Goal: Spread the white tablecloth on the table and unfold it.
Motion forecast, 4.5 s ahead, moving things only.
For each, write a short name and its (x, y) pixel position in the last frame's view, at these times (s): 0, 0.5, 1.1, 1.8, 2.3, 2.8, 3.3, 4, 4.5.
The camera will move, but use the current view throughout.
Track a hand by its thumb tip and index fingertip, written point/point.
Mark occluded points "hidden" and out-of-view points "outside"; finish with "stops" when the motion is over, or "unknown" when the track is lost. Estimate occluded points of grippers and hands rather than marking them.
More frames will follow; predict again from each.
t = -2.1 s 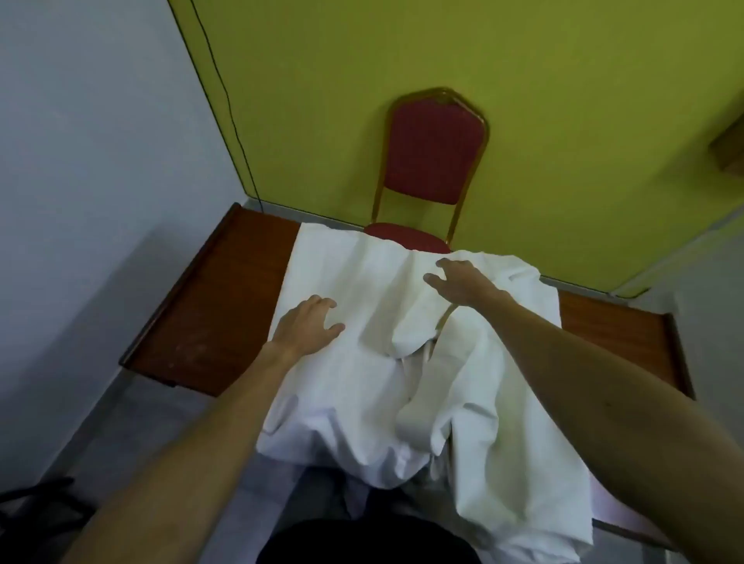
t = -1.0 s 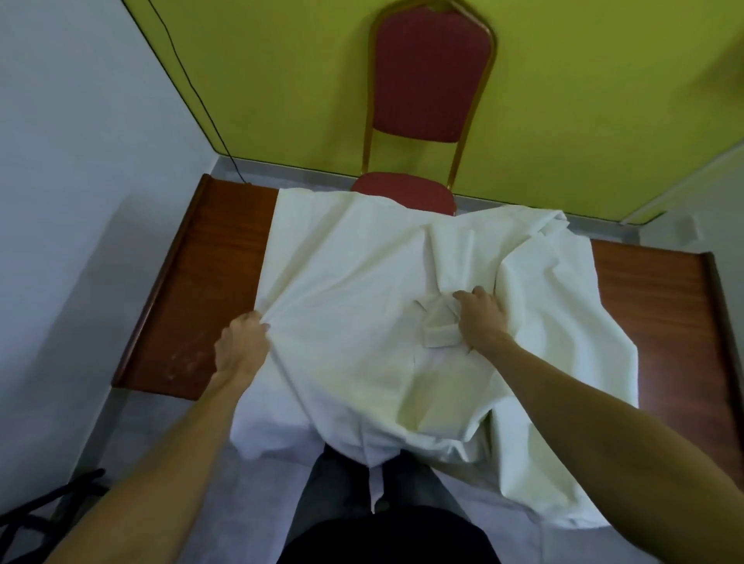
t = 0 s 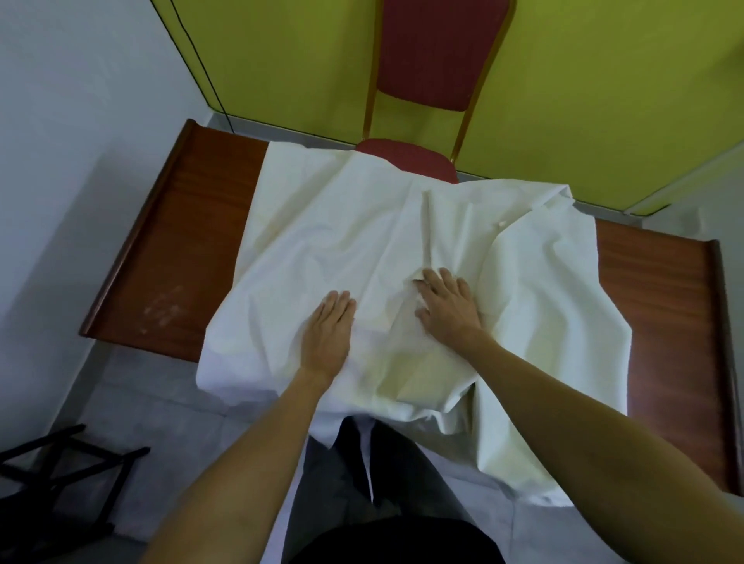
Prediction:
white tablecloth: (413, 308) (413, 308) (425, 319) (408, 308) (344, 282) (222, 257) (219, 268) (247, 277) (216, 270)
left hand: (341, 322)/(346, 303) (369, 329)/(349, 306) (357, 320)/(351, 301) (357, 303)/(330, 301) (243, 299)/(237, 269) (100, 287)/(84, 252) (103, 311)/(75, 272) (105, 325)/(103, 292) (68, 301)/(64, 275)
right hand: (419, 309)/(419, 278) (423, 304)/(431, 288) (413, 246)/(427, 258) (389, 166)/(408, 165) (290, 103)/(296, 82) (120, 77)/(125, 54) (95, 124)/(130, 115) (174, 182)/(186, 178) (137, 147)/(142, 157)

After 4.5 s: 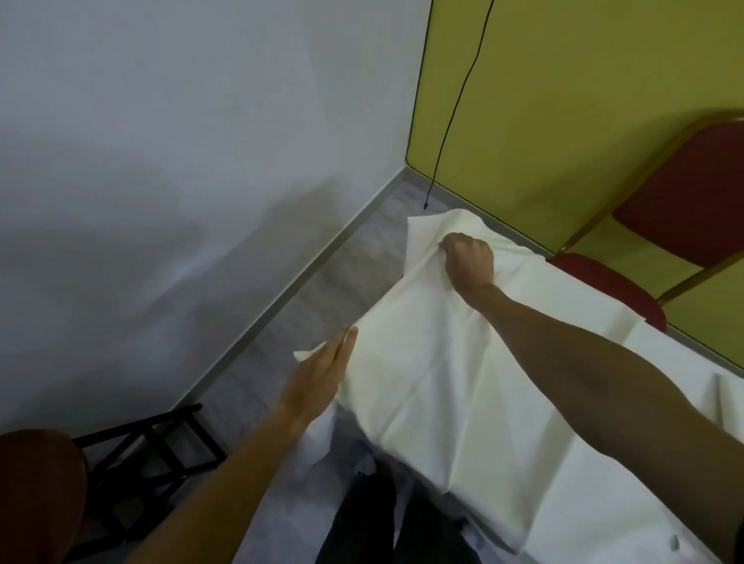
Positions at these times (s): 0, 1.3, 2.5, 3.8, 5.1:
white tablecloth: (546, 430) (596, 419) (630, 451) (581, 457) (611, 457)
left hand: (353, 372)/(354, 344) (390, 377)/(396, 341) (500, 350)/(495, 316) (600, 335)/(587, 299) (509, 512)/(513, 463)
right hand: (460, 249)/(455, 256) (506, 323)/(532, 304) (617, 367)/(633, 353) (656, 358)/(690, 348) (556, 543)/(591, 520)

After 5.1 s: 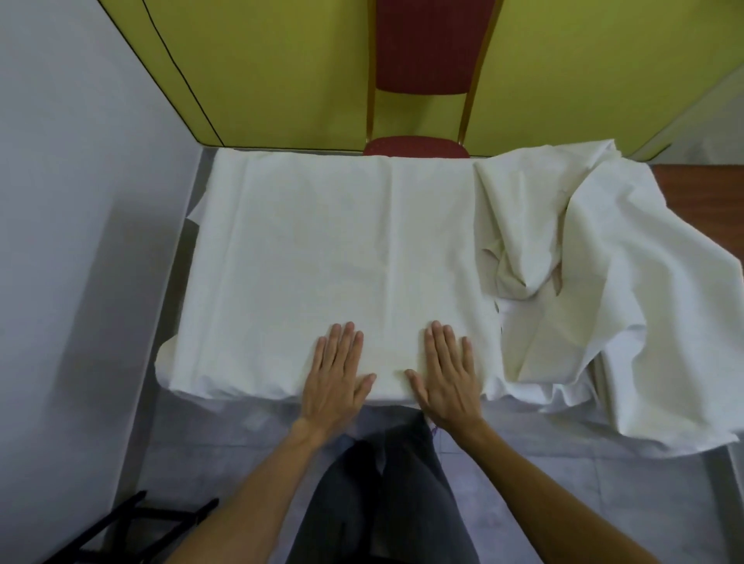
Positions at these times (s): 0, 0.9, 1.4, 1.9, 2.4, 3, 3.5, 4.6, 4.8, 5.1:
white tablecloth: (448, 279) (437, 282) (437, 282) (447, 283) (443, 275) (475, 284) (582, 273) (590, 281) (582, 278) (598, 271)
left hand: (370, 374)/(356, 335) (437, 348)/(414, 303) (574, 356)/(518, 322) (626, 356)/(567, 325) (609, 338)/(584, 310) (649, 330)/(646, 304) outside outside outside outside
right hand: (413, 369)/(433, 335) (497, 327)/(522, 288) (650, 258)/(655, 221) (588, 266)/(570, 230) (538, 269)/(507, 238) (618, 145)/(610, 141) outside outside outside outside/(736, 184)

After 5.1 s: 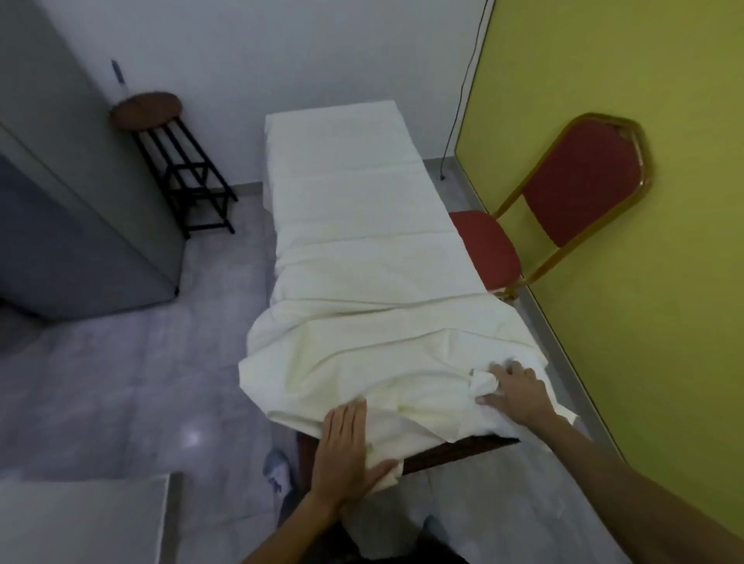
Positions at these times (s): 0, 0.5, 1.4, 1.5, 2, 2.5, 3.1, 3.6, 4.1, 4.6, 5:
white tablecloth: (372, 273) (395, 286) (384, 311) (386, 308) (389, 317) (386, 309) (392, 324) (393, 332) (382, 312) (389, 319) (387, 309)
left hand: (400, 462)/(365, 414) (381, 455)/(371, 423) (362, 477)/(376, 481) (365, 496)/(373, 491) outside/(379, 533) (344, 478)/(335, 453) (330, 442)/(327, 444) (362, 462)/(355, 443) (353, 482)/(353, 468) (344, 447)/(347, 453) (360, 489)/(354, 455)
right hand: (478, 398)/(492, 367) (496, 404)/(499, 385) (443, 458)/(428, 405) (436, 480)/(420, 419) (460, 489)/(450, 460) (456, 443)/(449, 425) (482, 437)/(492, 437) (453, 436)/(454, 411) (442, 460)/(434, 445) (465, 426)/(448, 421) (424, 480)/(413, 451)

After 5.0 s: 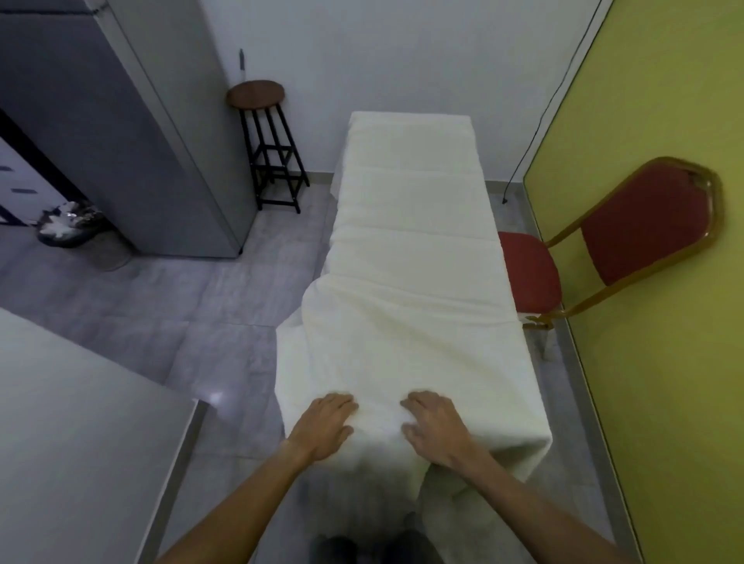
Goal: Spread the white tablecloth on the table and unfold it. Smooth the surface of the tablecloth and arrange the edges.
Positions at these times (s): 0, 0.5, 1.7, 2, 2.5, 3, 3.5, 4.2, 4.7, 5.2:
white tablecloth: (413, 279) (403, 293) (396, 273) (402, 276) (418, 273) (424, 266) stops
left hand: (353, 421)/(356, 395) (305, 426)/(281, 404) (345, 430)/(326, 414) (353, 421)/(346, 417) (391, 439)/(383, 435) (430, 392)/(422, 385) (422, 407)/(417, 398) (377, 396)/(378, 400) (355, 381)/(358, 387) (410, 376)/(382, 358)
right hand: (409, 428)/(406, 405) (353, 431)/(347, 395) (343, 374)/(349, 372) (343, 370)/(342, 360) (367, 348)/(361, 350) (368, 317)/(360, 318) (376, 345)/(374, 332) (378, 341)/(373, 330) (373, 324)/(376, 315) (373, 329)/(374, 325)

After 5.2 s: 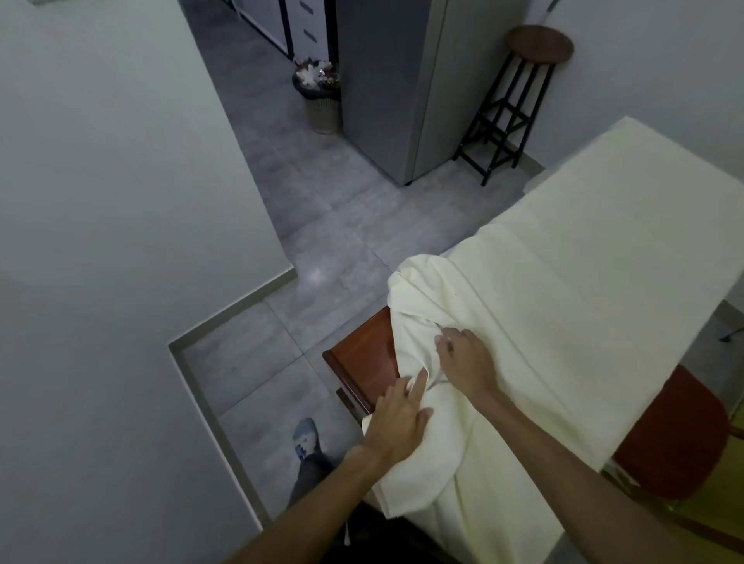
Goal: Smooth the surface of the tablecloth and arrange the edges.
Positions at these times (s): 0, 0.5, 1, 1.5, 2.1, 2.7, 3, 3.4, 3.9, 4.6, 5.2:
white tablecloth: (546, 326) (550, 322) (556, 317) (554, 312) (552, 319) (545, 332) (539, 331) (538, 337) (501, 333) (528, 325) (539, 331)
left hand: (430, 407)/(422, 368) (425, 431)/(406, 404) (517, 473)/(496, 424) (430, 408)/(424, 402) (405, 394)/(406, 401) (347, 374)/(350, 351) (396, 375)/(393, 357) (316, 388)/(327, 370) (201, 336)/(210, 317) (365, 412)/(387, 385) (357, 408)/(387, 388)
right hand: (438, 337)/(443, 334) (431, 345)/(431, 334) (471, 336)/(458, 332) (457, 358)/(454, 339) (453, 338)/(459, 334) (424, 337)/(434, 330) (431, 349)/(431, 343) (419, 349)/(414, 337) (368, 341)/(376, 326) (412, 452)/(450, 434) outside/(524, 556)

